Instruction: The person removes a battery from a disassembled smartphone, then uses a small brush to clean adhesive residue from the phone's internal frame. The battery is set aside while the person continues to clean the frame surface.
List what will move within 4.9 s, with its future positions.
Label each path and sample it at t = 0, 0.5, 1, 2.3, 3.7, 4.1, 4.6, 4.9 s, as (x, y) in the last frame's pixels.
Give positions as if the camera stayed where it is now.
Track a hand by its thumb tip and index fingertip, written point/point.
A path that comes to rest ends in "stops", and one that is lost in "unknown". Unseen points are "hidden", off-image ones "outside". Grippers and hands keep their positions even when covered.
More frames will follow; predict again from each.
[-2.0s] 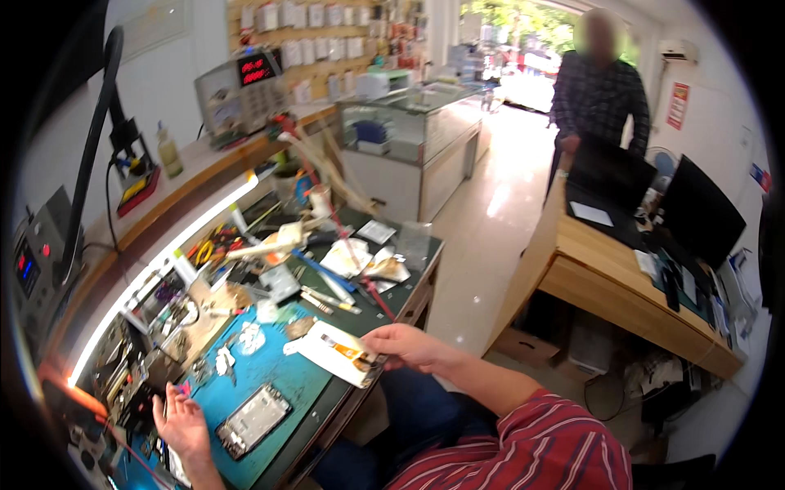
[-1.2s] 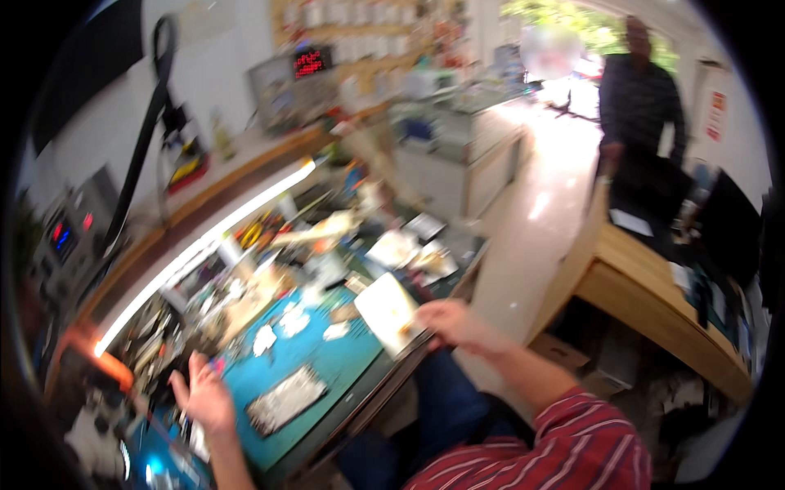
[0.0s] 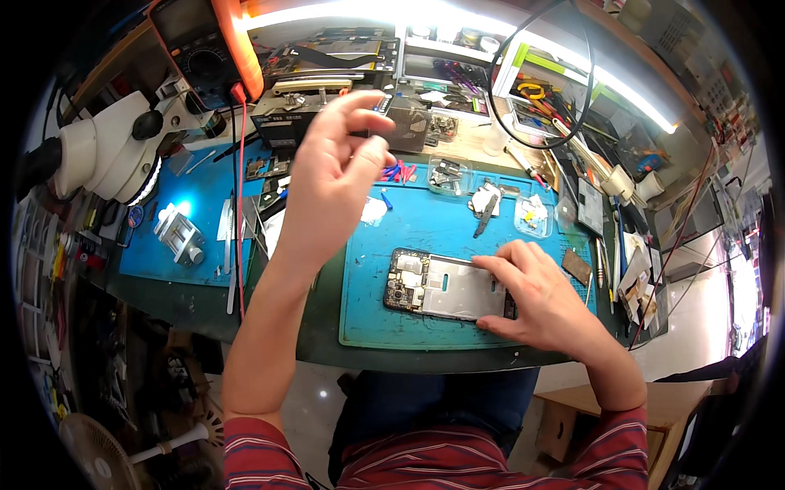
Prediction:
silver phone display panel with orange flex cable: (635, 269) (635, 269) (635, 269) (635, 269) (620, 262) stops
black and silver smartphone frame: (450, 288) (457, 302) (487, 290) (488, 304) stops
gold-handled scraper knife: hidden hidden hidden hidden hidden hidden (661, 304) (602, 323)
left hand: (382, 148)/(383, 106) (406, 266)/(416, 226) (410, 320)/(451, 302) (350, 317)/(376, 296) (338, 319)/(360, 290) (354, 320)/(378, 297) (376, 328)/(400, 301) (475, 343)/(514, 300)
right hand: (487, 322)/(486, 264) (490, 297)/(490, 278) (522, 330)/(513, 313) (596, 261)/(601, 258) (625, 281)/(636, 265) (637, 288)/(642, 291) (683, 306)/(684, 301) (586, 318)/(587, 313)

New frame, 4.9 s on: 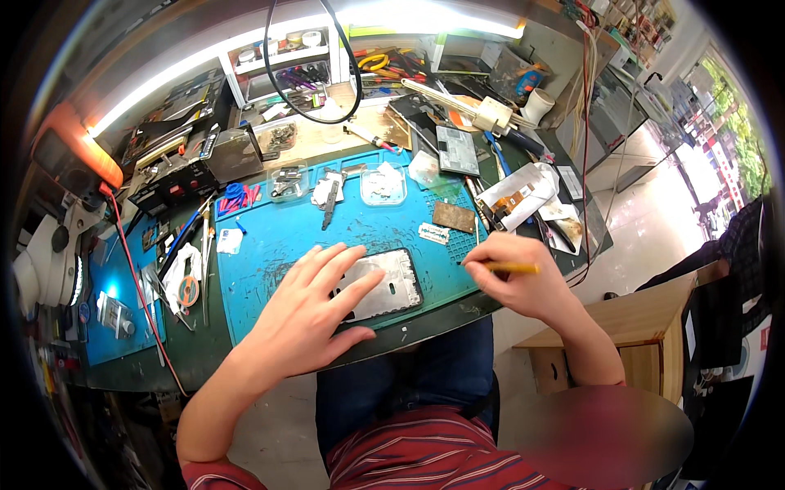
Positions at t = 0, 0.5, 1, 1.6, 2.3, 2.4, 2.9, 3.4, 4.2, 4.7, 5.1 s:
black and silver smartphone frame: (358, 292) (345, 305) (350, 304) (350, 303) (349, 303) (349, 304) (347, 306) (345, 304) (339, 309) stops
gold-handled scraper knife: (500, 266) (459, 321) (446, 326) (438, 322) (430, 309) (423, 305) (418, 295) (419, 284) (459, 285) (458, 278) (460, 276)
left hand: (360, 331)/(377, 278) (360, 338)/(363, 284) (357, 346)/(365, 288) (360, 347)/(364, 290) (363, 345)/(366, 285) (363, 345)/(366, 285) (361, 347)/(369, 285) (358, 343)/(370, 285) (343, 346)/(373, 307) (346, 351)/(371, 311) (348, 350)/(374, 317)
right hand: (478, 268)/(478, 262) (427, 314)/(422, 292) (427, 316)/(419, 298) (420, 315)/(410, 293) (405, 301)/(398, 280) (400, 297)/(393, 277) (391, 286)/(383, 267) (390, 277)/(383, 262) (430, 291)/(416, 278) (428, 287)/(414, 275) (430, 284)/(418, 274)

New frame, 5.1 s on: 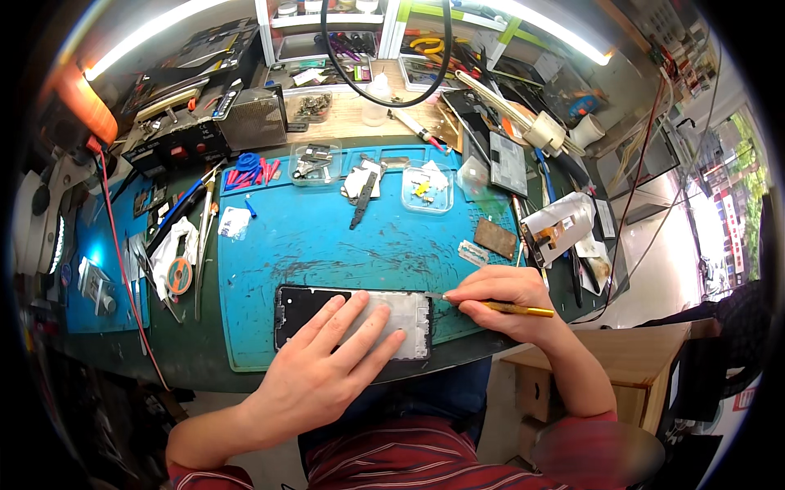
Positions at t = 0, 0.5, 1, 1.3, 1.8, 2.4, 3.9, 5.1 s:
black and silver smartphone frame: (353, 323) (353, 323) (350, 323) (350, 322) (346, 323) (345, 322) (327, 331) (361, 366)
gold-handled scraper knife: (495, 306) (493, 305) (445, 298) (474, 299) (396, 291) (393, 288) (341, 377) (444, 346)
left hand: (360, 367)/(395, 336) (365, 369)/(391, 333) (365, 367)/(392, 335) (367, 368)/(393, 335) (373, 366)/(393, 334) (375, 368)/(393, 333) (284, 396)/(266, 387) (364, 375)/(379, 347)
right hand: (461, 308)/(450, 295) (460, 308)/(449, 296) (412, 304)/(400, 291) (436, 304)/(424, 292) (362, 296)/(348, 285) (359, 294)/(343, 282) (302, 396)/(289, 388) (413, 336)/(408, 306)

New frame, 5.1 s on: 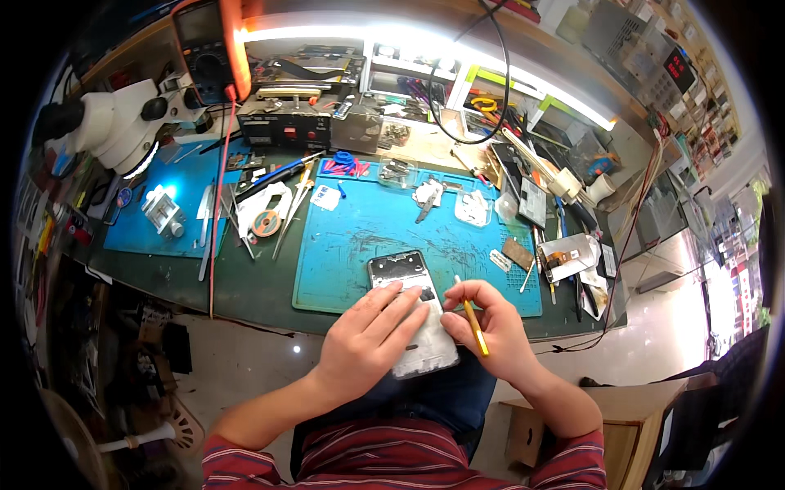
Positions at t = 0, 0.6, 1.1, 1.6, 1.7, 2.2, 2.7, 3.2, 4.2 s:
black and silver smartphone frame: (412, 314) (394, 310) (386, 305) stops
gold-handled scraper knife: (472, 318) (468, 294) (470, 297) (470, 297) (469, 295) (468, 287) (470, 283) (468, 286) (460, 283)
left hand: (405, 334)/(425, 307) (372, 338)/(406, 319) (362, 338)/(396, 322) (358, 338)/(394, 323) (357, 339)/(396, 322) (346, 338)/(395, 323) stops
right hand: (451, 306)/(450, 285) (444, 290)/(442, 271) (442, 294)/(442, 278) (444, 293)/(442, 279) (443, 292)/(442, 278) (442, 286)/(438, 274) (444, 284)/(437, 271) (440, 286)/(436, 274) (433, 286)/(429, 270)

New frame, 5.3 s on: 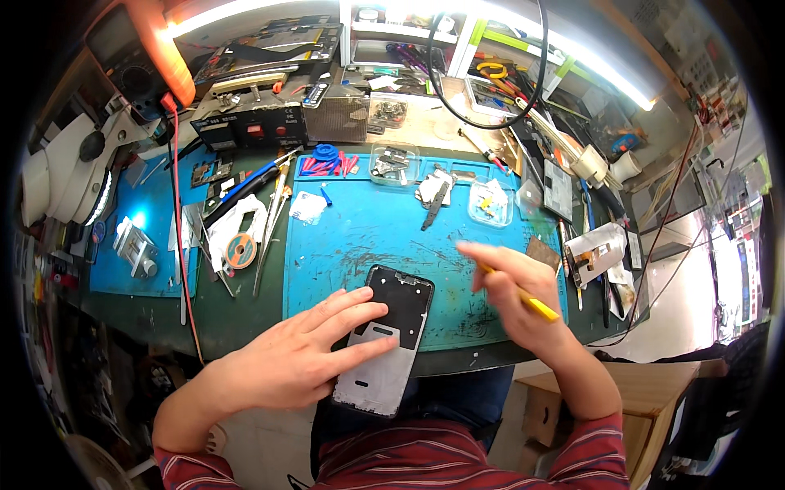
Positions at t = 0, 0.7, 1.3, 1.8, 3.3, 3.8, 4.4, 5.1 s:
gold-handled scraper knife: (512, 285) (521, 381) (472, 314) (472, 311) (473, 312) (472, 310) (468, 308) (479, 303)
left hand: (328, 367)/(391, 342) (284, 443)/(277, 445) (392, 391)/(393, 313) stops
right hand: (480, 275)/(465, 250) (513, 381)/(472, 372) (460, 319)/(448, 298) (458, 319)/(444, 297) (457, 319)/(444, 295) (454, 319)/(443, 294) (451, 316)/(439, 292) (459, 313)/(446, 289)

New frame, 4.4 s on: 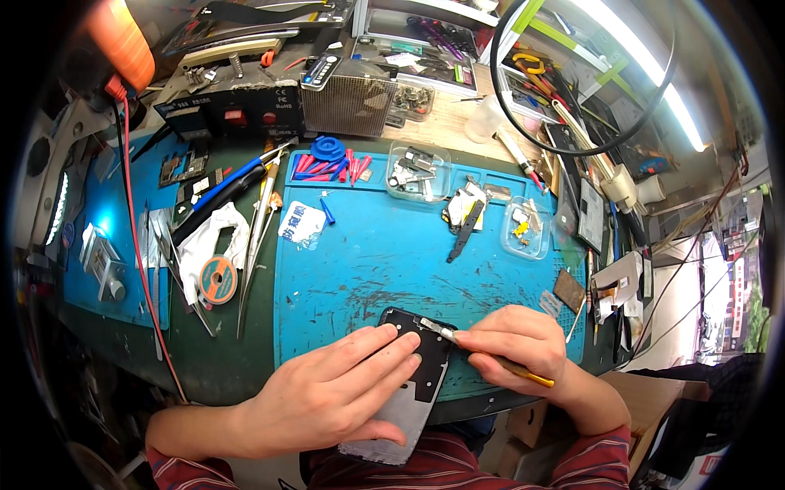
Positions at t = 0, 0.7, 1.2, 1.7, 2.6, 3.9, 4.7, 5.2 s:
gold-handled scraper knife: (491, 354) (504, 350) (506, 351) (504, 350) (501, 351) (489, 348) (500, 341) (498, 354)

